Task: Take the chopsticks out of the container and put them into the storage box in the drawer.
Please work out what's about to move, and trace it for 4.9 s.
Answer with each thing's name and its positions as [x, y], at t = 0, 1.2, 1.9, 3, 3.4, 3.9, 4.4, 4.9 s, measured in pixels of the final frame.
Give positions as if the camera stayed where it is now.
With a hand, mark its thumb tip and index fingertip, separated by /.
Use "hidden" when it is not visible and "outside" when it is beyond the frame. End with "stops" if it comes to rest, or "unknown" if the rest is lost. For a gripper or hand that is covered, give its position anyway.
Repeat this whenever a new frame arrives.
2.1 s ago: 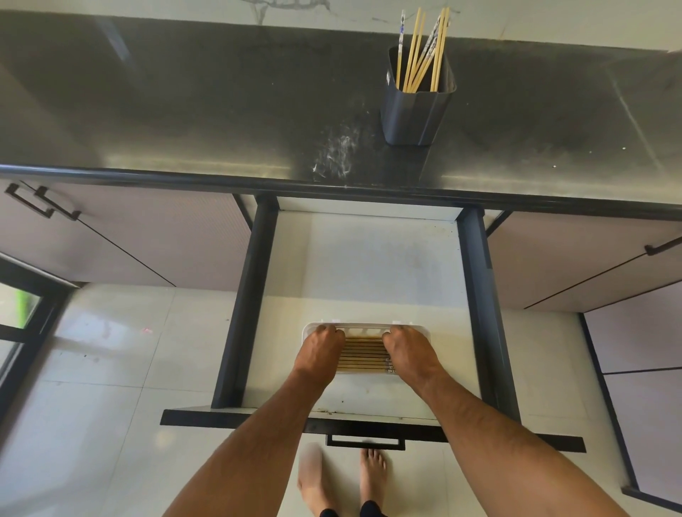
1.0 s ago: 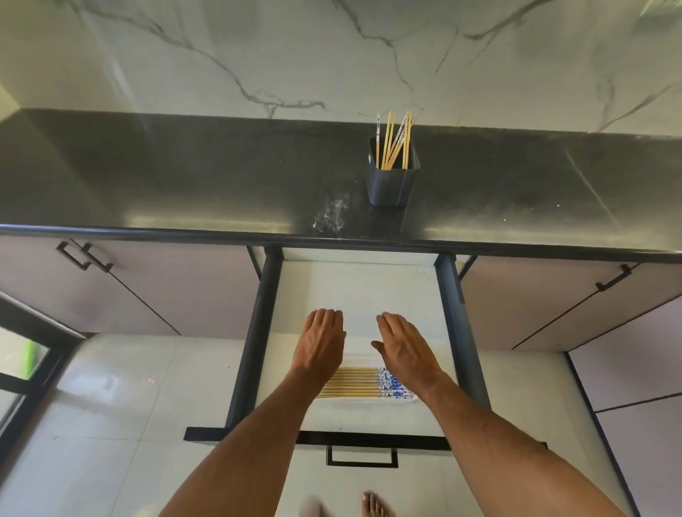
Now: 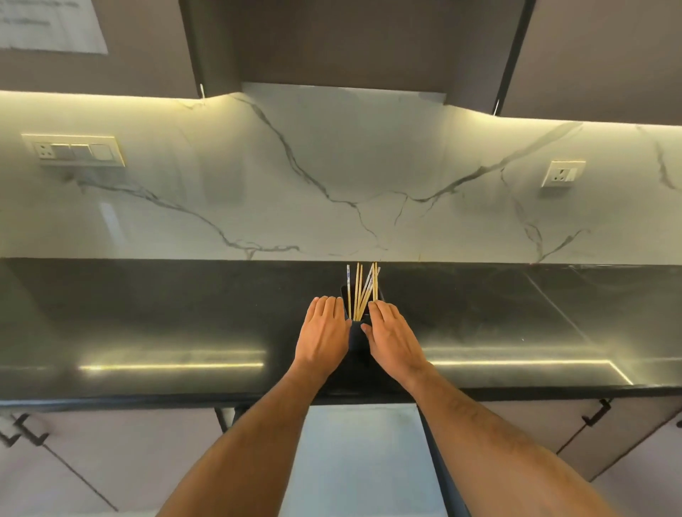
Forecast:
bunch of wooden chopsticks with blue-white ends: [359, 296] [358, 290] [356, 295] [361, 283] [368, 268] [348, 291] [337, 327] [339, 319]
left hand: [348, 323]/[340, 310] [351, 279]/[353, 282] [350, 282]/[355, 284] [354, 268]/[363, 274] [359, 258]/[368, 261] [339, 278]/[349, 280] [324, 300]/[345, 302] [332, 298]/[339, 298]
right hand: [364, 327]/[367, 308] [362, 280]/[363, 274] [355, 284]/[356, 273] [358, 260]/[358, 254] [368, 242]/[366, 235] [351, 278]/[339, 276] [345, 357]/[336, 357] [411, 333]/[392, 337]

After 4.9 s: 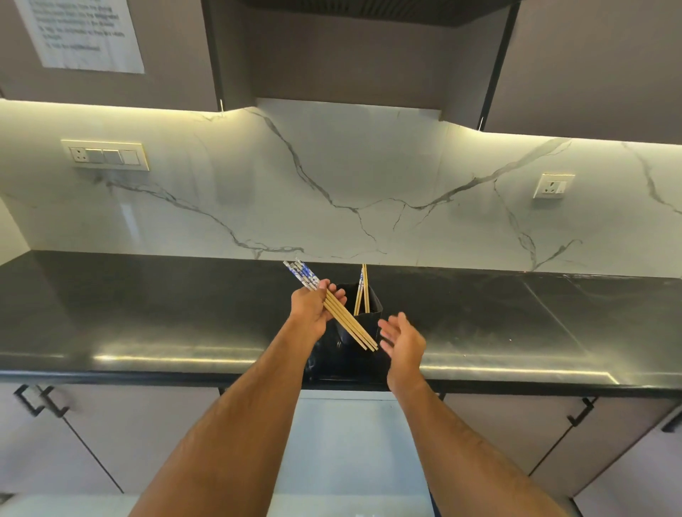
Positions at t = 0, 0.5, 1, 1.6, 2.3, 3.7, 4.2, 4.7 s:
bunch of wooden chopsticks with blue-white ends: [332, 305] [345, 310] [354, 342] [348, 342] [344, 364] outside stops
left hand: [327, 286]/[333, 286] [346, 298]/[352, 296] [360, 339]/[366, 341] [356, 341]/[361, 343] [341, 369]/[345, 361] outside outside outside
right hand: [396, 319]/[379, 323] [384, 314]/[367, 329] [356, 301]/[360, 277] [361, 300]/[364, 282] [363, 363]/[359, 360] outside outside outside

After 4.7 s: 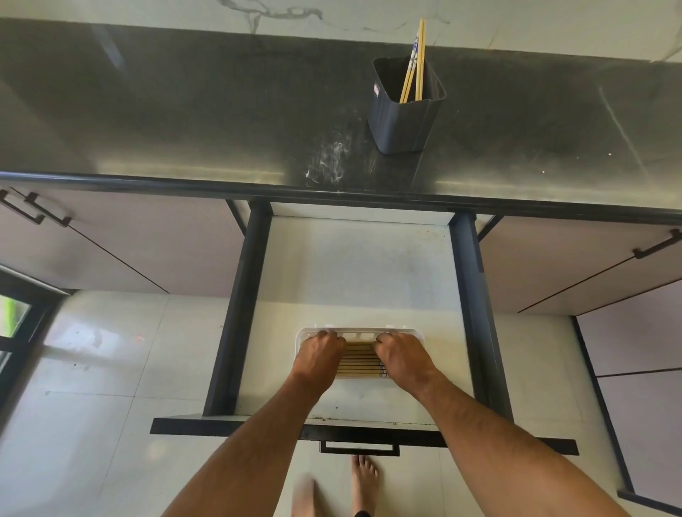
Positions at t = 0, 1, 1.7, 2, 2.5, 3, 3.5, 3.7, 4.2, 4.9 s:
small bunch of wooden chopsticks with blue-white ends: [415, 72] [415, 72] [415, 72] [415, 72] [415, 72] [415, 72] [413, 75] [410, 79] [407, 58] outside
left hand: [327, 357]/[337, 347] [334, 361]/[335, 348] [358, 230]/[342, 188] [385, 116]/[369, 67] [427, 26]/outside [418, 37]/[410, 19] [414, 55]/[412, 47] [408, 61]/[406, 47] [402, 36]/outside outside
right hand: [393, 358]/[386, 361] [379, 348]/[381, 347] [392, 243]/[414, 209] [432, 140]/[459, 101] [445, 43]/[463, 4] [427, 30]/[446, 13] [412, 39]/[411, 34] [406, 39]/[409, 30] [407, 13]/[410, 1] outside

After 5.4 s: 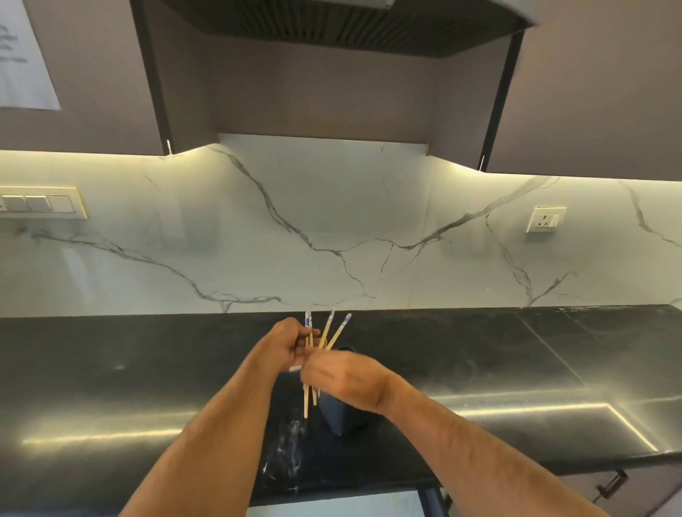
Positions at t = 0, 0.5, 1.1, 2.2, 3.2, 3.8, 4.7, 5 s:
small bunch of wooden chopsticks with blue-white ends: [317, 360] [316, 376] [321, 368] [333, 365] [327, 409] [338, 462] outside outside
left hand: [307, 337]/[319, 338] [309, 351]/[326, 352] [308, 338]/[322, 336] [335, 353]/[343, 350] [333, 420]/[334, 420] [315, 470]/[325, 460] outside outside
right hand: [312, 374]/[304, 377] [326, 420]/[315, 419] [341, 403]/[334, 399] [359, 350]/[363, 342] [349, 352]/[355, 335] [368, 459]/[365, 459] outside outside

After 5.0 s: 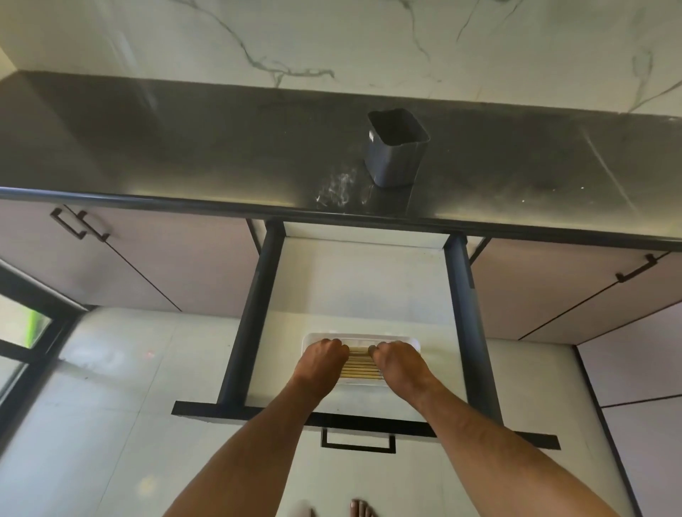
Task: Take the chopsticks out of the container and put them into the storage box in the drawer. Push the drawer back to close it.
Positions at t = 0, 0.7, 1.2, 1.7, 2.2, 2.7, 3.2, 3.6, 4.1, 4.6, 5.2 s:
kitchen drawer with black handle: [361, 326] [361, 326] [361, 326] [361, 326] [361, 326] [361, 326] [361, 326] [361, 326] [361, 326] [367, 300] [364, 281]
left hand: [343, 361]/[345, 352] [330, 364]/[338, 355] [330, 363]/[337, 348] [334, 359]/[338, 341] [337, 361]/[338, 345] [341, 362]/[338, 347] [345, 366]/[337, 355] [347, 428]/[337, 399] [335, 496]/[332, 453] [332, 493]/[344, 459] [343, 399]/[350, 382]
right hand: [399, 364]/[385, 366] [397, 371]/[386, 376] [392, 367]/[384, 368] [387, 369]/[381, 358] [388, 368]/[382, 361] [389, 367]/[385, 360] [381, 368]/[389, 345] [389, 421]/[399, 395] [375, 494]/[383, 456] [369, 463]/[359, 445] [373, 366]/[362, 362]

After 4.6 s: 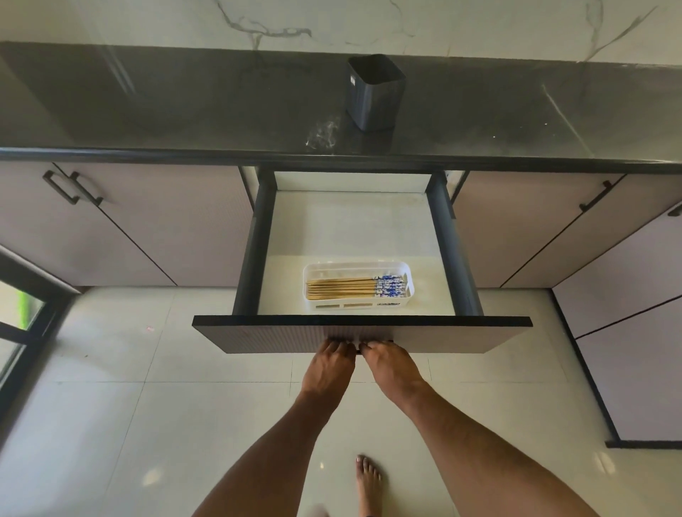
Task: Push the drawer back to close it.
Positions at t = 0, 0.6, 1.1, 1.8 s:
kitchen drawer with black handle: [357, 258] [353, 218] [352, 200] [353, 200]
left hand: [340, 391]/[348, 362] [343, 319]/[348, 304] [343, 254]/[347, 241] [344, 220]/[348, 198]
right hand: [370, 361]/[361, 350] [368, 287]/[358, 286] [362, 234]/[357, 234] [358, 206]/[354, 197]

